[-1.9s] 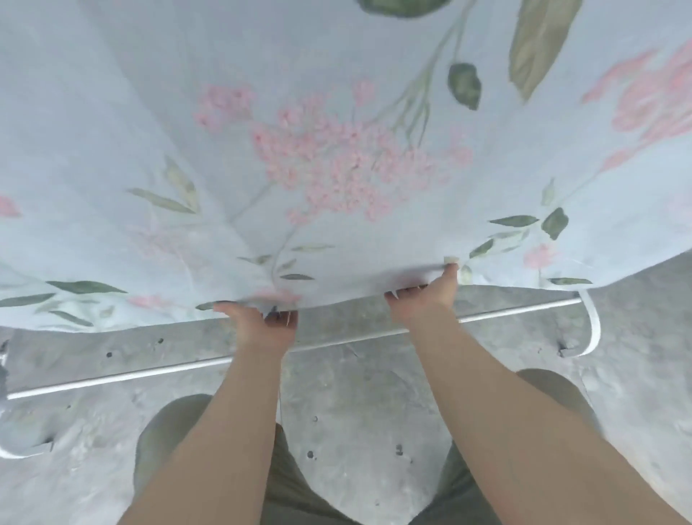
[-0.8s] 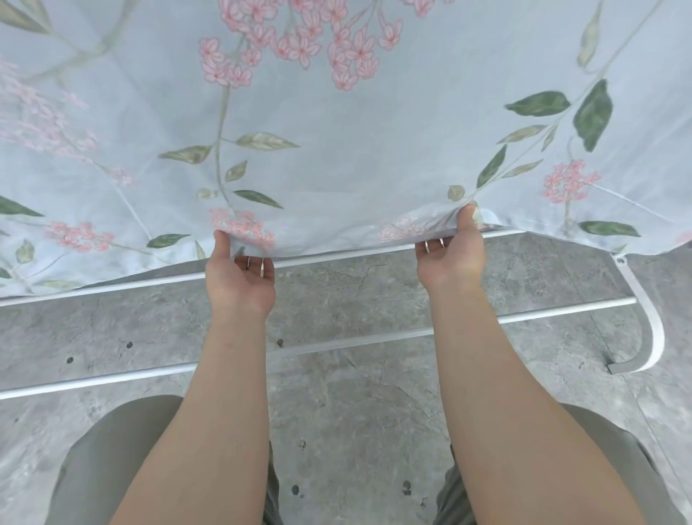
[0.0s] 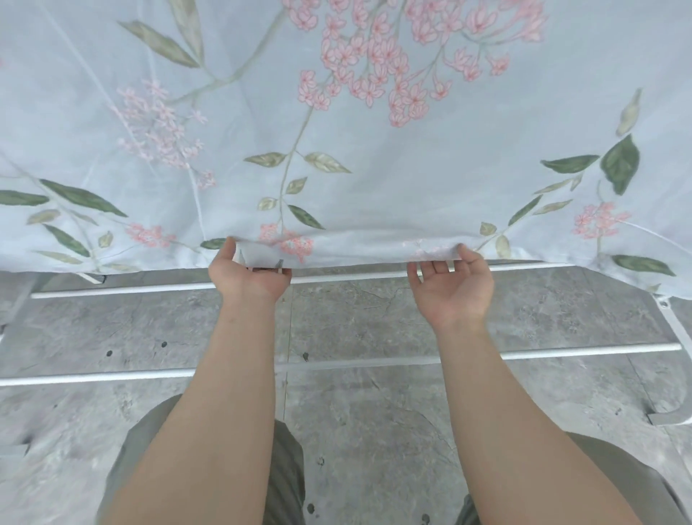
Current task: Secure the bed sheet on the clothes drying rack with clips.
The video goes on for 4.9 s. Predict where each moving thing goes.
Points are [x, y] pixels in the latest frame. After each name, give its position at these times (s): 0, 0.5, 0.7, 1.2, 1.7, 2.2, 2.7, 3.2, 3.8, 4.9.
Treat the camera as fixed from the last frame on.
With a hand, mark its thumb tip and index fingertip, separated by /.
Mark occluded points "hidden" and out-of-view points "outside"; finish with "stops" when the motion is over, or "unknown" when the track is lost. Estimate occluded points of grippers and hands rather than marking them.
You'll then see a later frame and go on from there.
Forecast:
light blue floral bed sheet: [346, 130] [262, 143] [242, 162] [211, 174] [207, 179] [166, 169] [129, 163] [117, 149] [119, 160] [485, 46]
left hand: [243, 234]/[260, 239] [132, 268]/[137, 237] [104, 284]/[106, 257] [32, 278]/[63, 257] [57, 281]/[81, 263] [51, 272]/[82, 252] [49, 281]/[62, 267] outside outside [527, 285]/[523, 291]
right hand: [448, 248]/[445, 244] [284, 285]/[289, 266] [291, 265]/[291, 258] [303, 251]/[308, 250] [302, 251]/[308, 247] [251, 289]/[252, 277] [145, 270]/[143, 258] [180, 229]/[201, 224] [177, 235]/[202, 232] outside

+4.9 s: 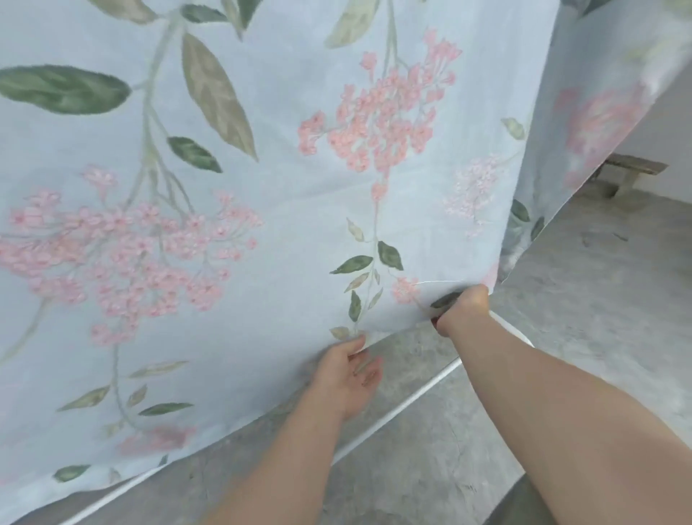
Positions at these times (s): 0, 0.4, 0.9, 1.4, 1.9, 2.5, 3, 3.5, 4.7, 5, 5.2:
light blue floral bed sheet: [270, 200] [304, 186] [305, 183] [291, 189] [290, 191] [293, 194] [292, 188] outside outside outside outside
left hand: [370, 341]/[372, 346] [346, 320]/[343, 315] [333, 317]/[332, 317] [311, 313]/[309, 319] [301, 312]/[305, 318] [299, 312]/[304, 310] [296, 307]/[303, 303] [571, 48]/[582, 47] outside outside outside
right hand: [475, 284]/[456, 286] [448, 276]/[440, 277] [405, 265]/[388, 262] [398, 248]/[378, 245] [413, 274]/[414, 266] [449, 254]/[439, 256] [443, 259]/[434, 263] [661, 108]/[655, 123] outside outside outside

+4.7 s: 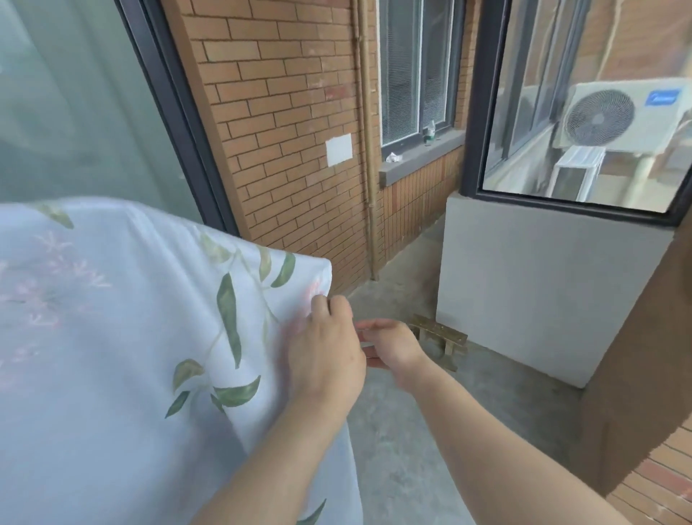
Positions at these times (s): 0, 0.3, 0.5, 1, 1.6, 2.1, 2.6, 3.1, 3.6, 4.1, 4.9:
light blue floral bed sheet: [151, 363] [145, 393] [79, 459] outside [144, 476] [215, 407] [189, 400] [82, 442] outside outside outside
left hand: [332, 337]/[343, 315] [336, 309]/[330, 288] [327, 311]/[317, 289] [305, 287]/[286, 283] [281, 263]/[284, 253] [281, 251]/[264, 237] [244, 194]/[230, 222] [148, 145]/[145, 184] outside outside unknown
right hand: [367, 336]/[353, 331] [342, 300]/[331, 295] [318, 299]/[306, 286] [277, 296]/[264, 295] [249, 270]/[243, 283] [262, 232]/[234, 219] [254, 207]/[209, 226] [133, 169]/[92, 179] outside outside outside

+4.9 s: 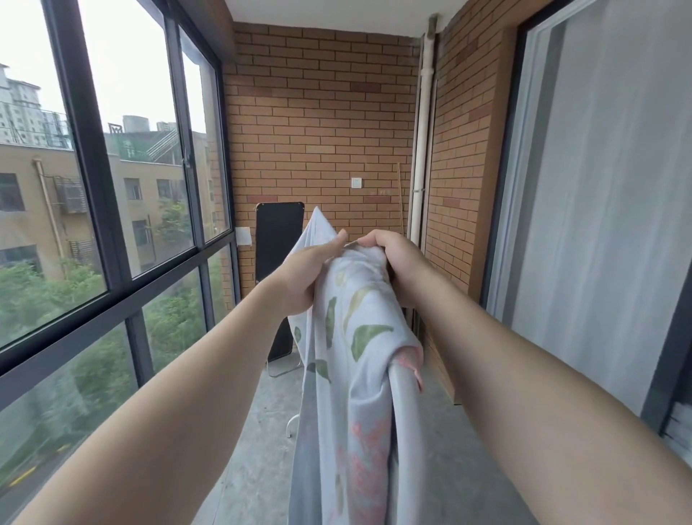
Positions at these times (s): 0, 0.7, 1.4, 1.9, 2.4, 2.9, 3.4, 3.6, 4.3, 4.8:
light blue floral bed sheet: [351, 357] [355, 350] [347, 353] [365, 424] [381, 503] outside outside outside [388, 524] outside
left hand: [351, 240]/[358, 261] [339, 258]/[343, 268] [330, 270]/[331, 287] [354, 336]/[346, 353] [388, 411]/[404, 404] [353, 363]/[337, 445] [361, 385]/[352, 373] [345, 387]/[345, 409] [336, 379]/[349, 395] [306, 401]/[326, 396]
right hand: [354, 248]/[347, 255] [351, 252]/[349, 264] [356, 272]/[346, 282] [381, 320]/[372, 330] [419, 431]/[414, 397] [441, 374]/[437, 403] [439, 385]/[447, 362] [428, 374]/[433, 375] [453, 386]/[437, 361] [491, 393]/[453, 361]

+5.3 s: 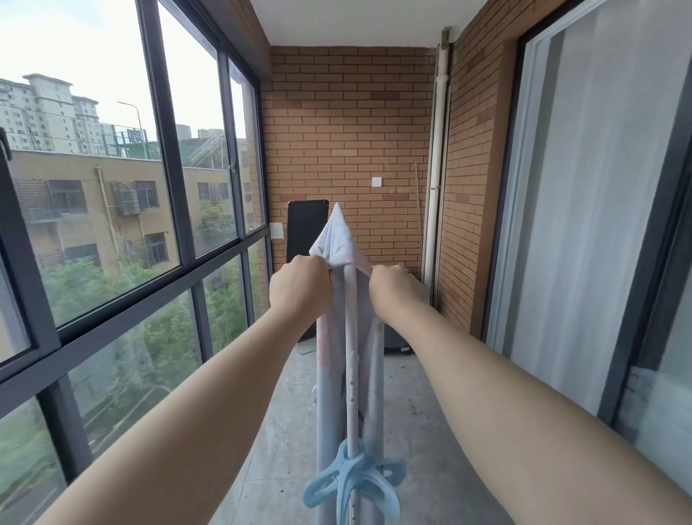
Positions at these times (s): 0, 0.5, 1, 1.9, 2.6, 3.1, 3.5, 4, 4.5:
light blue floral bed sheet: [344, 341] [345, 349] [323, 261] stops
left hand: [312, 275]/[315, 284] [351, 260]/[364, 243] [499, 347]/[504, 333] [544, 304]/[543, 293] [484, 264]/[489, 258] [434, 249]/[437, 246] [397, 242]/[399, 240] [367, 239]/[369, 236] [341, 237]/[342, 235]
right hand: [392, 288]/[380, 278] [387, 283]/[380, 300] [556, 332]/[540, 322] [598, 286]/[584, 283] [506, 250]/[500, 248] [445, 236]/[441, 236] [407, 234]/[404, 234] [373, 233]/[370, 233] [340, 235]/[337, 236]

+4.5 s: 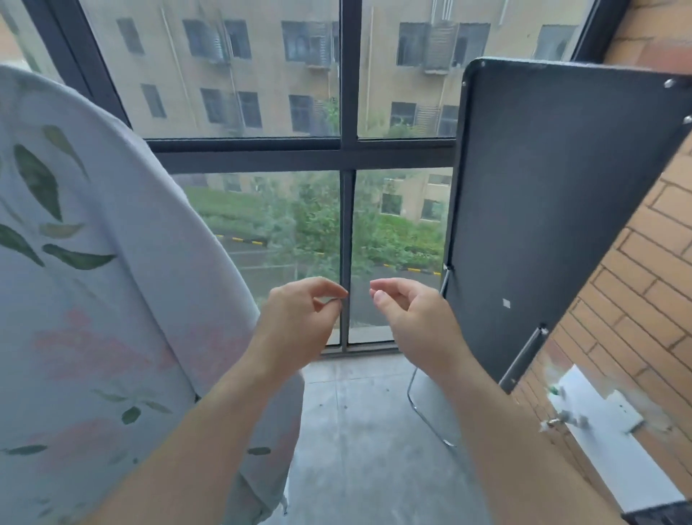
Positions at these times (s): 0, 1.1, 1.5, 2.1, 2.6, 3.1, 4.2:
light blue floral bed sheet: [119, 303] [75, 299] [132, 273] [114, 275] [158, 287] [173, 292] [93, 257]
left hand: [339, 302]/[352, 298] [253, 267]/[256, 258] [304, 254]/[265, 239] [248, 268]/[253, 249] [201, 268]/[214, 247] [193, 213]/[184, 247] [77, 60]/[84, 74]
right hand: [376, 291]/[367, 285] [216, 256]/[208, 259] [278, 257]/[248, 235] [269, 292]/[229, 233] [257, 233]/[249, 216] [237, 183]/[231, 169] [121, 82]/[63, 49]

